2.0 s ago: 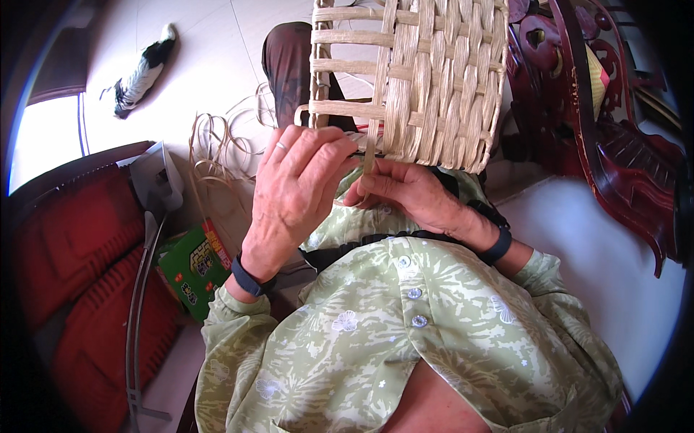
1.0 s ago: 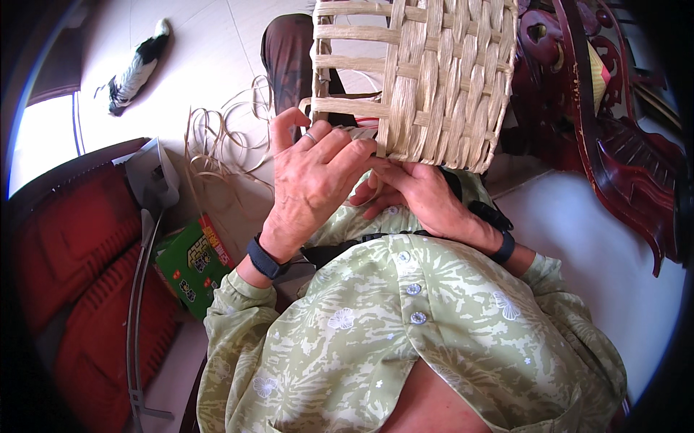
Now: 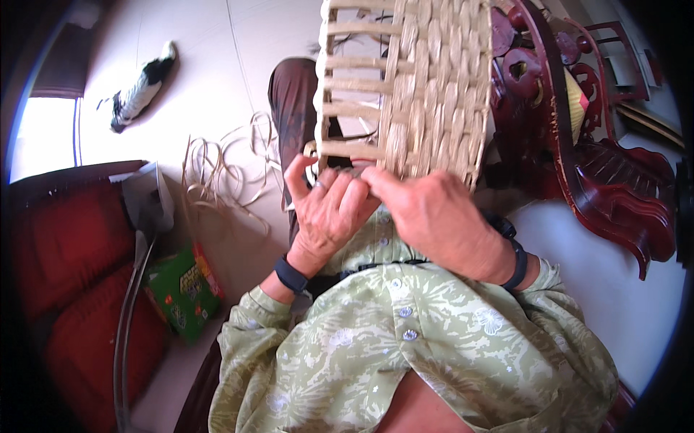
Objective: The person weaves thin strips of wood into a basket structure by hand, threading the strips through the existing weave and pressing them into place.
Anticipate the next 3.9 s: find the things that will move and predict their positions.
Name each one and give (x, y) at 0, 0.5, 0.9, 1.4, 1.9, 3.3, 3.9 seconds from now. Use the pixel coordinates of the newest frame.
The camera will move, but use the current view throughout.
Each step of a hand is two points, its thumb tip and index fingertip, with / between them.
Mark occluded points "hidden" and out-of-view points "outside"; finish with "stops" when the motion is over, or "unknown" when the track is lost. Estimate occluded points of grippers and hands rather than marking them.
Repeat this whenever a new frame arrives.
woven basket on a wire frame: (403, 92) (410, 63) (407, 63) (412, 63) (400, 82) (379, 66) (377, 68)
long thin tan weaving strip: (363, 173) (216, 162) (212, 169) (211, 170) (372, 177) (477, 172) (406, 119)
left hand: (367, 185)/(356, 191) (371, 178)/(358, 188) (370, 177)/(362, 185) (371, 186)/(365, 175) (371, 193)/(367, 175) (376, 151)/(384, 136) (369, 154)/(387, 137)
right hand: (392, 191)/(373, 172) (389, 188)/(394, 181) (380, 173)/(395, 171) (376, 173)/(383, 185) (375, 181)/(391, 198) (652, 254)/(595, 254) (435, 125)/(433, 104)

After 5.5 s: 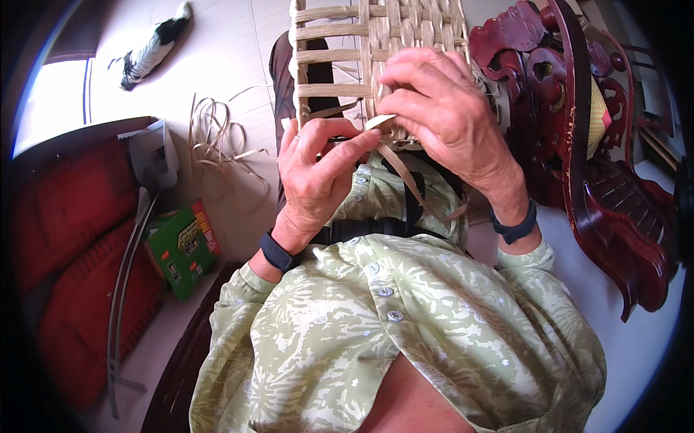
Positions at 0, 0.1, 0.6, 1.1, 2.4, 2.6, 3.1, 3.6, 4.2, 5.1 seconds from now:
woven basket on a wire frame: (380, 60) (377, 60) (379, 59) (373, 59) (371, 60) (373, 63) (368, 63) (369, 67) stops
long thin tan weaving strip: (382, 120) (420, 83) (383, 114) (475, 95) (472, 78) (414, 96) (487, 93) (372, 124) (354, 101) (364, 119)
left hand: (352, 148)/(374, 136) (350, 150)/(372, 136) (356, 146)/(376, 132) (354, 147)/(374, 131) (348, 150)/(370, 135) (352, 149)/(375, 133) (353, 150)/(374, 136) (332, 152)/(364, 133) (351, 150)/(362, 141) (360, 141)/(344, 126)
right hand: (404, 116)/(400, 104) (515, 79)/(509, 66) (426, 116)/(413, 96) unknown

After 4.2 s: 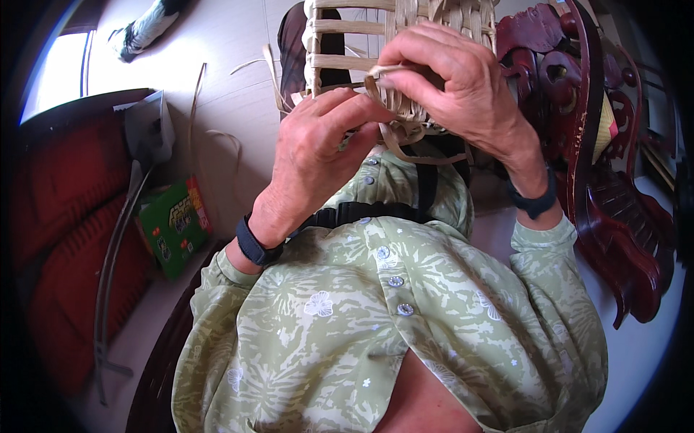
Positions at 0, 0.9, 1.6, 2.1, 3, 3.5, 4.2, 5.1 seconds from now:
woven basket on a wire frame: (399, 43) (395, 47) (387, 50) (391, 42) (396, 34) (388, 43) stops
long thin tan weaving strip: (377, 74) (386, 94) (383, 57) (512, 88) (422, 100) (449, 70) (394, 100) (488, 91)
left hand: (367, 126)/(381, 117) (375, 118)/(362, 99) (368, 133)/(393, 121) (369, 138)/(389, 124) (361, 141)/(380, 126) (369, 143)/(391, 130) (370, 143)/(398, 129) (375, 144)/(392, 128)
right hand: (392, 74)/(396, 64) (394, 79)/(403, 78) outside/(415, 18) unknown

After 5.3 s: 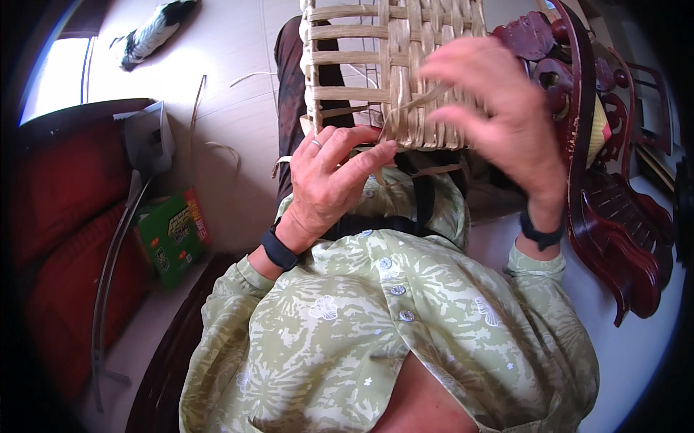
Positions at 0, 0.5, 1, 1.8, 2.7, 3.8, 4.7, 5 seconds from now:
woven basket on a wire frame: (393, 61) (387, 61) (387, 65) (388, 67) (390, 66) (394, 67) (397, 69) (395, 78)
long thin tan weaving strip: (418, 102) (497, 112) (407, 117) (411, 118) (475, 83) (469, 99) (375, 173) (375, 176)
left hand: (376, 157)/(390, 145) (372, 158)/(388, 144) (373, 157)/(389, 143) (368, 157)/(384, 146) (371, 157)/(382, 144) (369, 154)/(385, 141) (376, 159)/(373, 144) (366, 163)/(368, 155)

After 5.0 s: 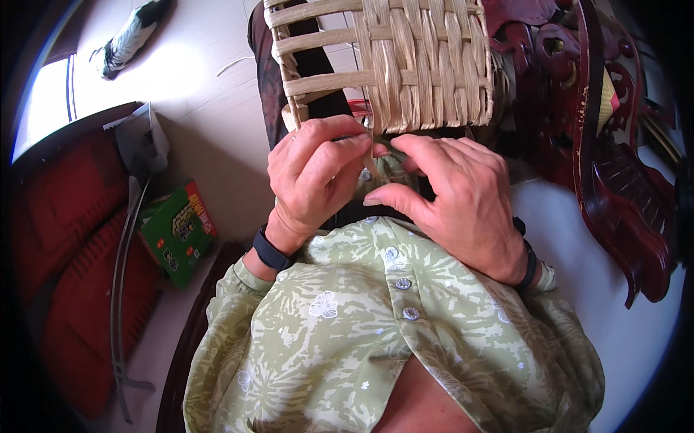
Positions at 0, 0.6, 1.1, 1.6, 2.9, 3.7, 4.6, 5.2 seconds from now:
woven basket on a wire frame: (384, 49) (386, 52) (387, 54) (386, 52) (382, 50) (377, 53) (364, 21) outside
long thin tan weaving strip: (371, 160) (388, 162) (368, 162) (373, 145) (380, 141) (373, 144) (366, 143) (357, 123)
left hand: (360, 146)/(361, 139) (360, 143)/(372, 123) (348, 144)/(368, 124) (345, 134)/(362, 122) (371, 141)/(365, 132) (364, 128)/(356, 130) (358, 127)/(349, 122) (357, 147)/(357, 132)
right hand: (374, 198)/(401, 149) (396, 185)/(400, 196) (366, 198)/(376, 210) (372, 159)/(373, 173) (384, 133)/(375, 143) (381, 137)/(367, 143) (374, 145)/(367, 140) (364, 136)/(378, 126)

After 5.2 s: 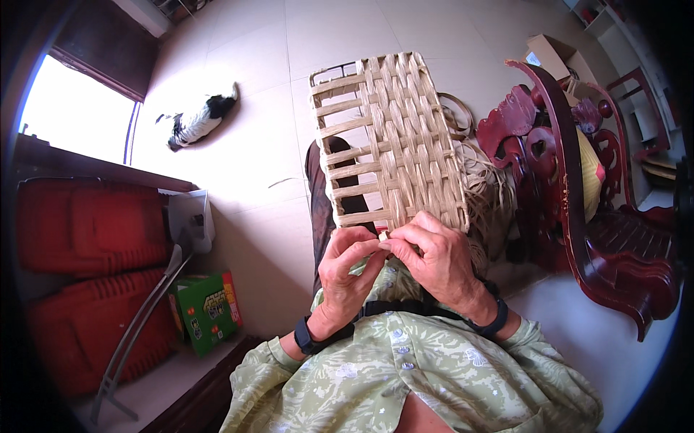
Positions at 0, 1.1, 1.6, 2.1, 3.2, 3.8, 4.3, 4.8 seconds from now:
woven basket on a wire frame: (388, 146) (372, 183) (368, 163) (368, 182) (366, 190) (366, 190) (357, 192) (360, 191)
long thin tan weaving strip: (383, 236) (415, 186) (366, 226) (356, 280) (380, 230) (366, 163) (369, 173) (377, 189)
left hand: (382, 253)/(383, 241) (379, 262)/(373, 247) (383, 247)/(379, 227) (368, 250)/(361, 219) (359, 254)/(365, 236) (373, 253)/(373, 252) (380, 272)/(376, 266) (341, 238)/(339, 229)
right hand: (387, 244)/(396, 238) (400, 128)/(380, 129) (401, 189)/(356, 195) (383, 250)/(390, 243) (384, 195)/(385, 206) (553, 51)/(540, 40) (363, 244)/(370, 238) (367, 247)/(368, 243)

